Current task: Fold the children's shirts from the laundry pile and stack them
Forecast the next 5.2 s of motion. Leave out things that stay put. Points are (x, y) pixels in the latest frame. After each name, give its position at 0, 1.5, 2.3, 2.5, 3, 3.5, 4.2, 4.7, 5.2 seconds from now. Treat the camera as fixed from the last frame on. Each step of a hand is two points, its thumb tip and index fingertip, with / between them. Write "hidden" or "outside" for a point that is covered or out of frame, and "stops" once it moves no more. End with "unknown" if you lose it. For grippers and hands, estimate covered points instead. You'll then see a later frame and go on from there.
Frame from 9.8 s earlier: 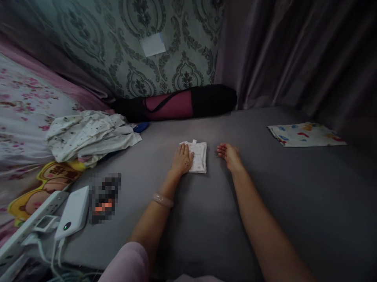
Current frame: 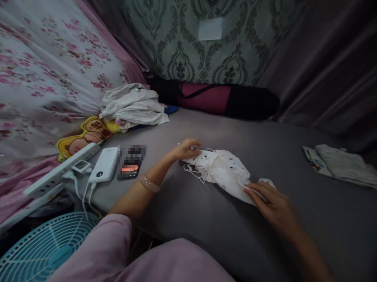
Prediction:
white baby shirt with cartoon cow and dotted sleeves: (225, 172) (255, 128) (251, 130) (262, 110) (251, 121) (253, 122) (249, 117) (272, 112) (250, 170)
left hand: (201, 153)/(203, 148) (224, 82)/(223, 82) (241, 82)/(233, 86) (235, 73)/(231, 78) (225, 82)/(223, 87) (227, 96)/(222, 99) (231, 79)/(226, 84) (230, 65)/(232, 64) (206, 86)/(208, 90)
right hand: (249, 192)/(244, 189) (318, 87)/(307, 90) (310, 87)/(295, 92) (313, 83)/(298, 89) (303, 96)/(290, 101) (305, 100)/(293, 110) (315, 80)/(300, 90) (371, 72)/(350, 70) (351, 114)/(327, 112)

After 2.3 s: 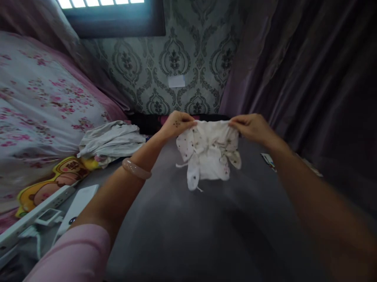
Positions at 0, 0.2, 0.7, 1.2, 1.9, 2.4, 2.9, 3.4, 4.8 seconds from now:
white baby shirt with cartoon cow and dotted sleeves: (209, 149) (213, 135) (208, 143) (207, 144) (205, 141) (214, 137) (207, 177) (199, 189) (199, 175)
left hand: (195, 119)/(193, 121) (191, 114)/(191, 116) (186, 120)/(186, 122) (188, 129)/(187, 130) (188, 118)/(188, 120) (183, 113)/(186, 111) (169, 128)/(172, 128) (183, 161)/(183, 164) (162, 166)/(158, 169)
right hand: (234, 119)/(230, 121) (235, 117)/(231, 119) (233, 124)/(230, 127) (232, 128)/(231, 132) (234, 115)/(232, 120) (252, 113)/(247, 110) (248, 134)/(242, 133) (215, 163)/(216, 165) (234, 170)/(234, 175)

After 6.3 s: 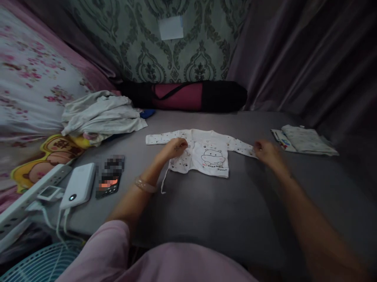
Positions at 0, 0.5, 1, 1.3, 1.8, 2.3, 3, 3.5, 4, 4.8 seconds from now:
left hand: (187, 147)/(189, 148) (189, 166)/(187, 163) (186, 158)/(187, 160) (196, 159)/(197, 162) (182, 161)/(184, 164) (172, 154)/(173, 155) (189, 142)/(197, 143) (194, 138)/(199, 137) (194, 141)/(200, 132) (195, 142)/(198, 133)
right hand: (251, 149)/(250, 146) (192, 166)/(194, 162) (200, 157)/(198, 158) (201, 152)/(200, 153) (196, 163)/(199, 171) (225, 154)/(226, 159) (201, 143)/(199, 143) (204, 138)/(200, 135) stops

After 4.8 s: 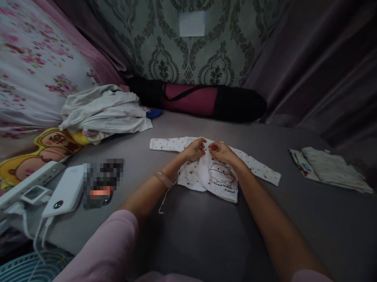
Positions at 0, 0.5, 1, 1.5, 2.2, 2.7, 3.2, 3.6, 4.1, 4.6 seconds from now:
white baby shirt with cartoon cow and dotted sleeves: (209, 169) (209, 168) (209, 167) (207, 166) (211, 163) (209, 161) (211, 163) stops
left hand: (203, 153)/(207, 144) (200, 154)/(202, 147) (200, 155)/(201, 149) (174, 162)/(175, 163) (211, 182)/(207, 176) (210, 168)/(210, 168) (187, 169)/(190, 170) (182, 167)/(181, 172) (181, 174)/(179, 180) (182, 177)/(178, 183)
right hand: (211, 151)/(208, 147) (205, 150)/(206, 151) (208, 149)/(209, 149) (214, 167)/(212, 167) (215, 172)/(214, 168) (215, 171)/(212, 166) (205, 178)/(204, 186) (210, 173)/(208, 182) (209, 175)/(209, 183) (210, 146)/(208, 147)

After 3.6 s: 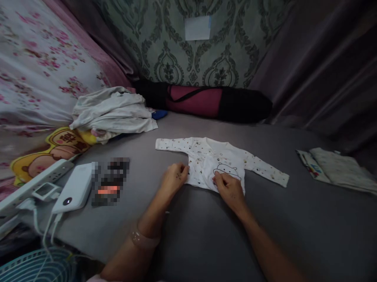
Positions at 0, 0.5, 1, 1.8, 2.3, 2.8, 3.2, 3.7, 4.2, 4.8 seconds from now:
left hand: (187, 167)/(186, 172) (187, 174)/(184, 180) (188, 177)/(183, 183) (186, 181)/(179, 185) (189, 163)/(187, 165) (230, 147)/(223, 149) unknown
right hand: (217, 173)/(214, 183) (216, 176)/(215, 183) (215, 147)/(213, 148) (211, 142)/(210, 142) (213, 187)/(213, 172) (222, 205)/(221, 187) unknown

